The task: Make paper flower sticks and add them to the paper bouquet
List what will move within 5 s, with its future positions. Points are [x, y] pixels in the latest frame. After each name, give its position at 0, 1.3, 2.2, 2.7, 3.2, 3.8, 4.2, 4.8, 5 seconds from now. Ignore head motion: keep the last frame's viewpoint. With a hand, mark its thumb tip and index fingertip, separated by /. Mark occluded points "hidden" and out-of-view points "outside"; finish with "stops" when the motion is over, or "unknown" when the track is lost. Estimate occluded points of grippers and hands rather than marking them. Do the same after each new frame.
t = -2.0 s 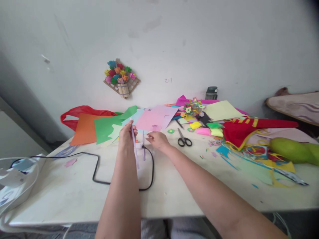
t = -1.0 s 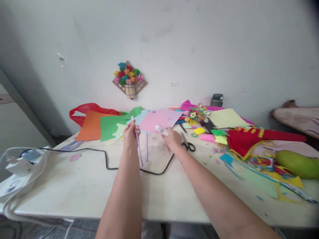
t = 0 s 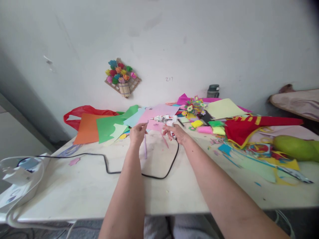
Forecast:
white hot glue gun: [167, 120] [166, 123] [166, 123] [167, 123] [166, 123] [164, 124] [154, 134] [143, 144] [134, 147]
purple paper stick: [145, 128] [147, 130] [147, 130] [148, 130] [148, 130] [141, 129] [134, 138] [140, 136] [142, 138]
left hand: [147, 125]/[147, 125] [149, 127]/[149, 130] [149, 127]/[149, 130] [150, 127]/[150, 130] [150, 127]/[150, 131] [144, 125]/[143, 127] [132, 119]/[132, 118] [139, 116]/[139, 116] [142, 118]/[142, 118]
right hand: [164, 126]/[163, 129] [163, 127]/[167, 134] [163, 128]/[167, 132] [164, 127]/[168, 133] [163, 127]/[168, 133] [162, 128]/[167, 133] [155, 139]/[155, 136] [141, 148]/[141, 143] [144, 143]/[145, 141]

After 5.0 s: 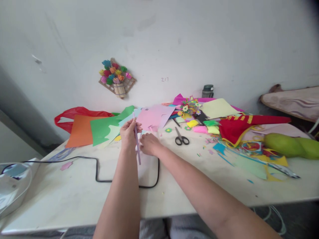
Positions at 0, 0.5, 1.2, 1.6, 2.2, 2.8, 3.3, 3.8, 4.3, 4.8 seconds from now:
purple paper stick: [137, 140] [142, 142] [147, 139] [150, 139] [151, 140] stops
small green paper flower: [168, 130] [168, 130] [162, 124] [159, 123] stops
left hand: [136, 119]/[137, 119] [145, 122]/[145, 124] [154, 126]/[154, 129] [157, 128]/[155, 129] [158, 129]/[156, 131] [158, 129]/[155, 131] [158, 129]/[155, 132] [159, 130]/[156, 132] stops
right hand: [140, 145]/[141, 143] [170, 132]/[169, 131] [165, 125]/[165, 125] [162, 124]/[161, 124] [161, 125]/[161, 124] [160, 126]/[160, 124] [161, 124]/[159, 123] [159, 126]/[160, 124] stops

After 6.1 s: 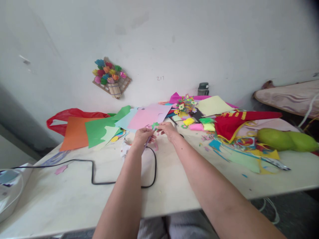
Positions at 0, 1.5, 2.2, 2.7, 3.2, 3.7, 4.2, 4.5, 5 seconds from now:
right hand: [156, 127]/[157, 128] [156, 128]/[156, 128] [156, 128]/[156, 128] [156, 128]/[156, 128] [155, 127]/[155, 128] [155, 127]/[156, 129] [156, 124]/[156, 127] [156, 123]/[156, 128] [159, 125]/[154, 120]

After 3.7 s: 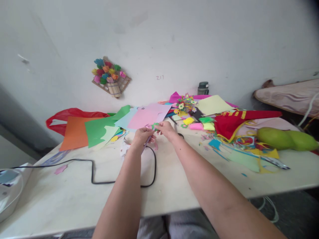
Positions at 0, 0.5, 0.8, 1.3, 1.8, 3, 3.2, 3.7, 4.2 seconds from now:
purple paper stick: [147, 140] [147, 140] [149, 134] [145, 141] [144, 145] [140, 126] [139, 125] [137, 126] [136, 127]
small green paper flower: [155, 125] [154, 126] [154, 125] [152, 123] [147, 119] [123, 112] [120, 114] [117, 117] [115, 120]
black-handled scissors: [181, 136] [181, 136] [181, 136] [181, 136] [181, 136] [181, 136] [181, 136] [174, 135] [170, 131]
left hand: [155, 132]/[153, 133] [156, 131]/[152, 132] [152, 131]/[152, 132] [154, 128]/[153, 127] [149, 125]/[148, 123] [147, 125]/[145, 128] [146, 124]/[144, 128] [144, 124]/[143, 128] [142, 124]/[142, 127]
right hand: [155, 126]/[156, 129] [156, 124]/[155, 127] [155, 123]/[155, 127] [159, 125]/[154, 120] [156, 127]/[152, 121] [151, 134]/[151, 137] [156, 133]/[156, 136] [174, 138]/[175, 133] [172, 134]/[173, 130]

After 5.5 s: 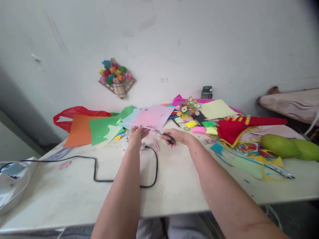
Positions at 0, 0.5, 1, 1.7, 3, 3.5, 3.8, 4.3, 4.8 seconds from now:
purple paper stick: hidden hidden hidden hidden hidden [139, 137] [139, 138] [140, 138] [143, 118]
small green paper flower: [119, 121] [120, 122] [120, 122] [124, 118] hidden hidden hidden hidden hidden
black-handled scissors: [166, 137] [164, 136] [166, 136] [174, 134] [175, 138] stops
left hand: [143, 125]/[141, 128] [142, 125]/[141, 128] [143, 125]/[141, 128] [146, 127]/[145, 132] [136, 132]/[135, 134] [118, 128]/[119, 129] [118, 128]/[120, 129] [123, 127]/[125, 127] unknown
right hand: [160, 136]/[164, 140] [161, 138]/[165, 140] [161, 139]/[164, 140] [172, 138]/[176, 133] [161, 139]/[163, 140] [145, 138]/[145, 137] [137, 141]/[138, 138] [138, 132]/[140, 130] [146, 115]/[145, 117]

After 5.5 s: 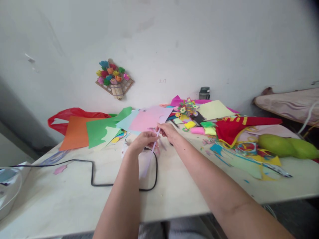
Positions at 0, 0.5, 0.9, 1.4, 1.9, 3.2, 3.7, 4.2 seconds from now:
white hot glue gun: [125, 150] [125, 150] [125, 150] [125, 150] [125, 150] [125, 150] [136, 149] [140, 136]
purple paper stick: [152, 151] [149, 153] [146, 153] [146, 155] [146, 156] [147, 151] [131, 145] [123, 152]
left hand: [160, 137]/[158, 139] [156, 133]/[155, 135] [155, 132]/[155, 134] [154, 132]/[155, 132] [155, 132]/[155, 132] [154, 128]/[154, 127] [129, 121]/[128, 121] [121, 128]/[121, 127]
right hand: [156, 124]/[156, 129] [158, 125]/[157, 126] [157, 128]/[154, 123] [156, 128]/[153, 127] [156, 128]/[153, 128] [170, 123]/[167, 121] [134, 148]/[137, 141] [148, 138]/[146, 134]

